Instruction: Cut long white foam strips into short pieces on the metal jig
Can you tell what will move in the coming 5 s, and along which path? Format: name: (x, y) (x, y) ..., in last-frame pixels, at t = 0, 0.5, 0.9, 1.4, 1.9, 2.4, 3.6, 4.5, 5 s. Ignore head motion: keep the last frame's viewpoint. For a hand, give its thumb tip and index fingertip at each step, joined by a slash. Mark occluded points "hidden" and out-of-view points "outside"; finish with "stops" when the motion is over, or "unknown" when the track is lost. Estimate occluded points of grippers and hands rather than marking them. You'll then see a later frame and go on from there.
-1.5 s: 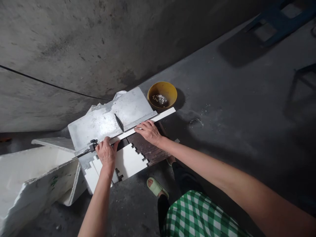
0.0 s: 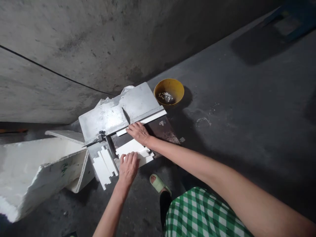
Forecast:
long white foam strip: (142, 123) (133, 126) (133, 126) (137, 125) (137, 117) (151, 121) (126, 131) (120, 132) (123, 131)
left hand: (136, 158)/(137, 153) (114, 143)/(105, 138) (122, 136)/(110, 129) (125, 132)/(118, 128) (123, 126)/(117, 123) (123, 137)/(122, 131) (136, 155)/(128, 140) (115, 138)/(103, 130) (124, 134)/(112, 126)
right hand: (129, 131)/(128, 132) (120, 137)/(118, 136) (155, 123)/(153, 115) (147, 123)/(142, 122) (144, 116)/(140, 116) (159, 121)/(154, 120) (133, 132)/(129, 130) (135, 134)/(132, 125) (136, 135)/(133, 128)

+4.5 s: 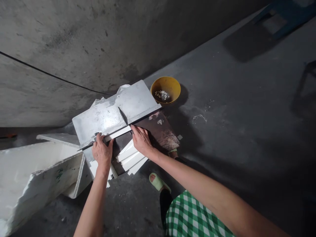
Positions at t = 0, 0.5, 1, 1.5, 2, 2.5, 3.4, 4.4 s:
long white foam strip: (118, 133) (121, 132) (121, 131) (121, 130) (118, 126) (116, 126) (120, 132) hidden
left hand: (112, 140)/(100, 132) (122, 136)/(109, 128) (125, 131)/(117, 127) (124, 130)/(117, 127) (122, 126)/(115, 122) (121, 125)/(114, 121) (126, 132)/(119, 130) (139, 158)/(130, 141)
right hand: (134, 134)/(130, 126) (135, 135)/(131, 128) (139, 137)/(134, 131) (143, 136)/(138, 131) (140, 131)/(137, 127) (138, 130)/(136, 126) (142, 135)/(140, 135) (173, 90)/(172, 86)

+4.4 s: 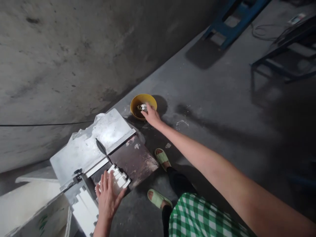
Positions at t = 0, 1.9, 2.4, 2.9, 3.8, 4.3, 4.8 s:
bunch of short white foam pieces: (118, 180) (118, 180) (118, 180) (118, 180) (114, 188) (129, 214) outside
black power cord with plug: hidden hidden hidden outside (127, 136) stops

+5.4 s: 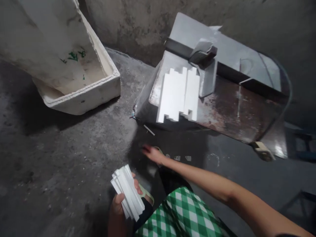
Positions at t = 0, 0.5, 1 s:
bunch of short white foam pieces: (127, 192) (121, 183) (173, 216)
left hand: (123, 194)/(132, 177) (118, 183)/(122, 169) (157, 222)/(148, 182)

